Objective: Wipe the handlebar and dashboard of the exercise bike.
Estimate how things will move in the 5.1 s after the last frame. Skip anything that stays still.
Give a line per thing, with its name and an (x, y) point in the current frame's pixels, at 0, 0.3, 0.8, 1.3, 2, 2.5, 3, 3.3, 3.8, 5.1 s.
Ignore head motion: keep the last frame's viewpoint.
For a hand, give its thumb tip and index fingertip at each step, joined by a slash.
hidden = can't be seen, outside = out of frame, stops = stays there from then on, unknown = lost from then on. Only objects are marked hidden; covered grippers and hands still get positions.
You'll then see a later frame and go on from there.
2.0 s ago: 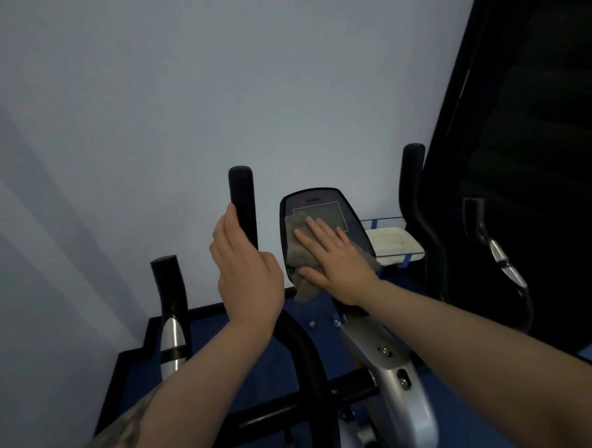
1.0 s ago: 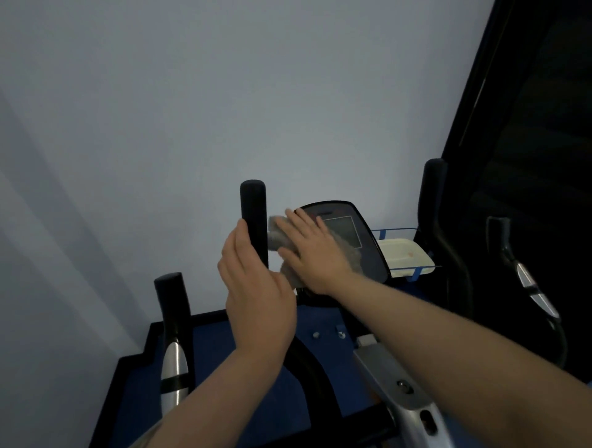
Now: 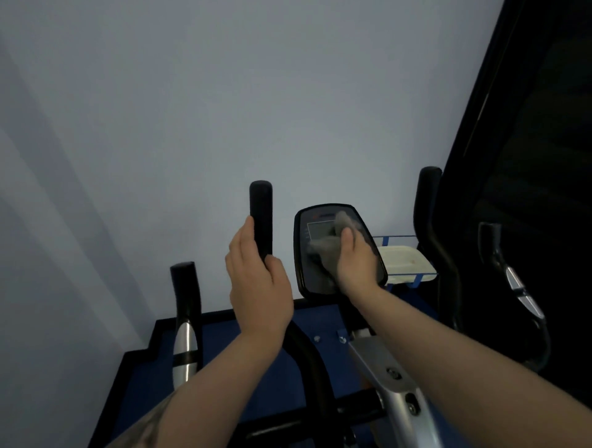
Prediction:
grey cleaning cloth: (333, 245) (265, 253) (262, 268) (254, 210) (257, 222) (257, 214) (251, 255) (232, 273) (248, 392) (216, 389)
left hand: (263, 257)/(248, 215) (226, 272)/(234, 234) (194, 321)/(196, 269) (190, 323)/(188, 266) (193, 324)/(190, 268) (195, 322)/(192, 266) (191, 324)/(191, 267) (191, 320)/(190, 266) (195, 342)/(192, 308) (169, 357)/(187, 340)
right hand: (349, 229)/(346, 222) (268, 240)/(266, 244) (263, 246)/(266, 249) (250, 185)/(256, 182) (253, 165)/(240, 184) (249, 199)/(273, 172) (245, 280)/(252, 225) (241, 273)/(230, 257) (244, 405)/(254, 390) (211, 353)/(207, 346)

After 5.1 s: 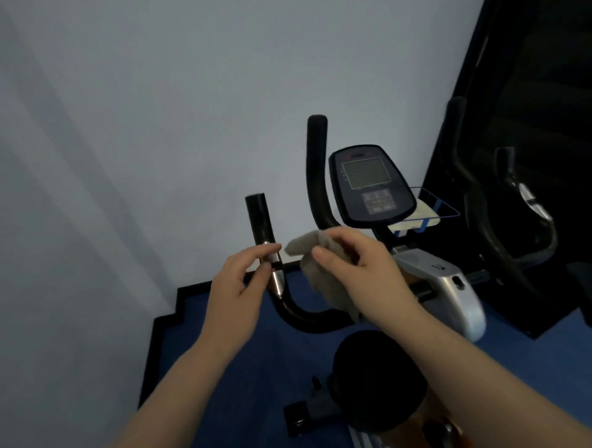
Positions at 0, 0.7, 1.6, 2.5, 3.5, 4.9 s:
grey cleaning cloth: (322, 270) (297, 278) (258, 246) (329, 295) (365, 390) (393, 298)
left hand: (270, 260)/(284, 245) (278, 263)/(260, 261) (283, 191)/(294, 196) (301, 224)/(292, 236) (366, 371)/(380, 361) (355, 278)/(364, 284)
right hand: (313, 246)/(309, 240) (299, 236)/(323, 207) (263, 237)/(264, 253) (307, 294)/(357, 301) (391, 429)/(379, 386) (394, 310)/(389, 271)

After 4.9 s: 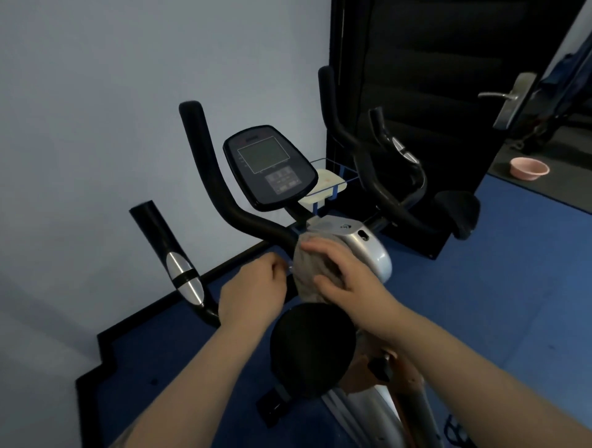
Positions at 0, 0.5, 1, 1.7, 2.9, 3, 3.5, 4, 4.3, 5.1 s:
grey cleaning cloth: (313, 268) (316, 274) (380, 236) hidden (262, 270) (250, 292) (230, 321) (194, 304) (169, 269) (177, 271)
left hand: (276, 260)/(286, 263) (272, 261)/(276, 268) (296, 249)/(274, 244) (279, 253)/(273, 243) (235, 276)/(239, 285) (242, 278)/(238, 287) (184, 272)/(197, 254) (176, 273)/(195, 244) (148, 240)/(160, 204) (126, 223)/(145, 200)
right hand: (316, 278)/(303, 244) (310, 262)/(301, 244) (387, 197)/(373, 188) (308, 235)/(301, 236) (257, 268)/(235, 234) (244, 295)/(224, 264) (209, 319)/(217, 315) (183, 295)/(204, 291) (157, 258)/(183, 257) (152, 263)/(178, 242)

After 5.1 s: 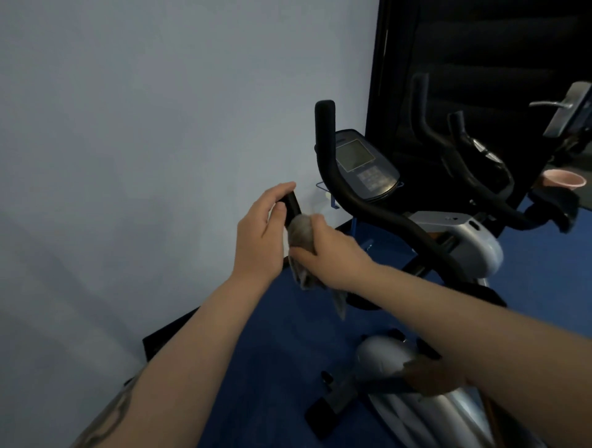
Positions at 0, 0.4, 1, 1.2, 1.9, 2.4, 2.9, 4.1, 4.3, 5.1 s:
grey cleaning cloth: (305, 254) (328, 276) (375, 307) (379, 303) (378, 300) (406, 245) (387, 223) (426, 235) (416, 232) (361, 304)
left hand: (277, 206)/(292, 185) (293, 212)/(295, 185) (333, 261)/(322, 231) (332, 263)/(319, 233) (334, 261)/(318, 236) (360, 245)/(356, 222) (361, 250)/(357, 247) (364, 250)/(360, 253) (363, 250)/(359, 253) (320, 266)/(314, 236)
right hand: (287, 246)/(302, 228) (304, 275)/(307, 251) (353, 310)/(344, 308) (364, 312)/(355, 304) (364, 297)/(351, 303) (391, 218)/(380, 226) (384, 221)/(383, 206) (430, 241)/(412, 222) (419, 227)/(405, 221) (347, 296)/(333, 287)

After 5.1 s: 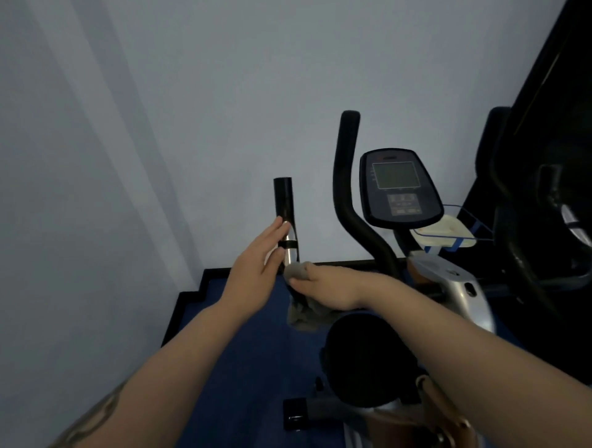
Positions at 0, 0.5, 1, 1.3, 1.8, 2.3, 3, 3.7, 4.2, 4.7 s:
grey cleaning cloth: (305, 300) (300, 288) (284, 233) (281, 194) (288, 231) (311, 291) (306, 262) (285, 220) (281, 205) (308, 289)
left hand: (279, 248)/(288, 223) (276, 246)/(286, 224) (256, 197)/(274, 173) (258, 191)/(283, 175) (259, 201)/(282, 174) (299, 224)/(298, 198) (279, 249)/(283, 227) (265, 230)/(276, 217) (239, 220)/(260, 221) (271, 234)/(283, 226)
right hand: (288, 282)/(296, 276) (286, 257)/(289, 260) (267, 234)/(298, 213) (270, 195)/(295, 170) (276, 215)/(288, 216) (303, 308)/(308, 289) (289, 231)/(287, 252) (284, 186)/(282, 192) (268, 204)/(290, 198) (300, 307)/(312, 282)

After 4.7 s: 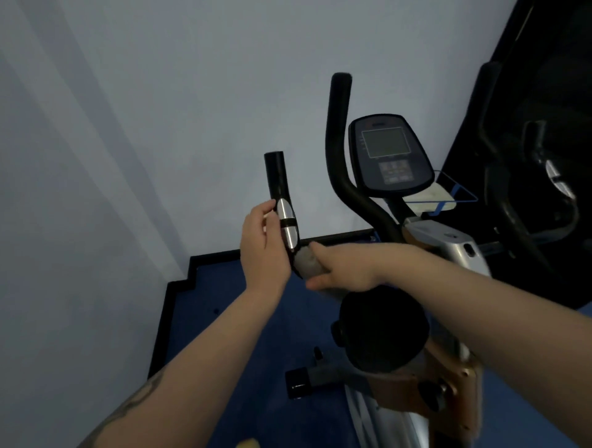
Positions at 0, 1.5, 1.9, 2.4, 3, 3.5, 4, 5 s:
grey cleaning cloth: (311, 266) (408, 230) (406, 225) (392, 212) (439, 239) (455, 223) (399, 207) (373, 234)
left hand: (268, 214)/(279, 204) (375, 251)/(365, 265) (374, 250)/(365, 264) (367, 250)/(360, 262) (381, 253)/(371, 258) (378, 253)/(371, 257) (359, 243)/(373, 236) (294, 225)/(315, 209)
right hand: (305, 285)/(312, 258) (402, 234)/(402, 236) (402, 228)/(394, 232) (385, 221)/(388, 229) (430, 275)/(429, 242) (452, 235)/(457, 239) (396, 211)/(390, 229) (365, 246)/(357, 215)

